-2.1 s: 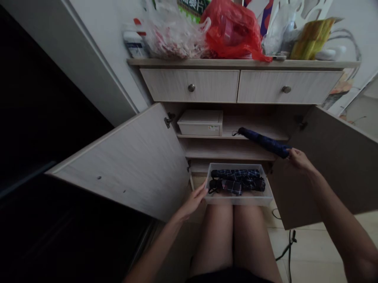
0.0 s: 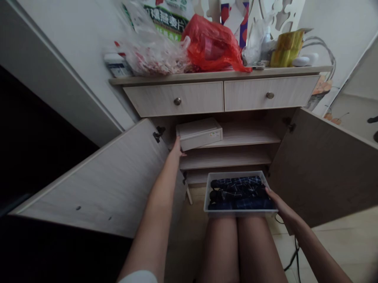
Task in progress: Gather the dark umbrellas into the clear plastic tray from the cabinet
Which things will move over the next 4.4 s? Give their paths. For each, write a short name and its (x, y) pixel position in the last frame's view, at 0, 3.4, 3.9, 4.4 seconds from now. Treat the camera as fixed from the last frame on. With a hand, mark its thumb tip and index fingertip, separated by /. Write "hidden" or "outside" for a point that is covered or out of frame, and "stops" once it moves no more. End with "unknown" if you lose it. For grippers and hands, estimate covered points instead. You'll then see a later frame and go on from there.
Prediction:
white plastic drawer box: hidden (223, 134) (223, 128) (223, 126)
right hand: (265, 187)/(257, 188) (243, 140)/(245, 141) (241, 133)/(242, 133) (240, 129)/(241, 130)

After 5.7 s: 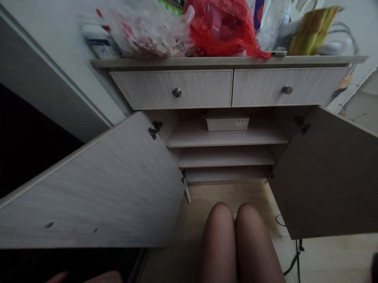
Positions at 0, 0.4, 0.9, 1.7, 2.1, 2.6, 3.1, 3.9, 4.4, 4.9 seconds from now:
left wooden cabinet door: (103, 189) (132, 183) (168, 176) (190, 150) stops
right wooden cabinet door: (328, 171) (319, 171) (304, 170) (271, 150) (271, 146) stops

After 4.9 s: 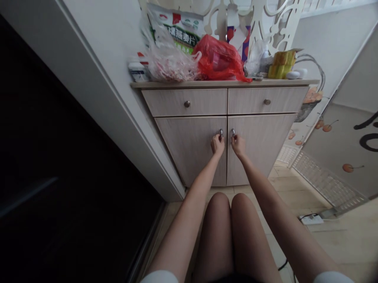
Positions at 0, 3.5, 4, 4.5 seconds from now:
clear plastic tray: hidden (213, 137) (214, 137) (228, 137)
left wooden cabinet door: (194, 149) (125, 170) stops
left hand: (222, 139)/(223, 138) (192, 137)/(189, 133) stops
right hand: (232, 137)/(231, 139) (212, 132)/(208, 137) (214, 129)/(212, 132) (241, 130)/(241, 131)

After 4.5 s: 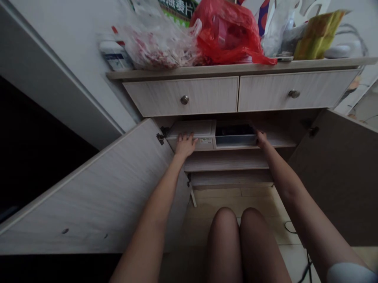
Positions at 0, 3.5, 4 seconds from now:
right hand: (253, 129)/(253, 130) (265, 124)/(278, 121) (251, 139)/(250, 137)

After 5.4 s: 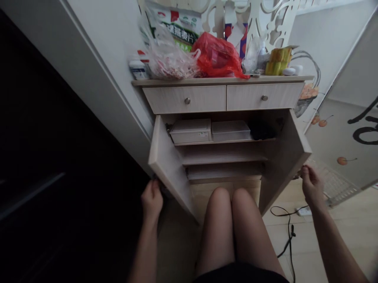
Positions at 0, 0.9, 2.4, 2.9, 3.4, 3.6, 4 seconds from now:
left wooden cabinet door: (170, 167) (195, 146) (194, 142) stops
left hand: (156, 181)/(159, 185) (222, 138)/(221, 141) (222, 134)/(222, 135) (218, 136)/(216, 142) (199, 134)/(206, 145) (202, 137)/(210, 147) (222, 130)/(219, 130)

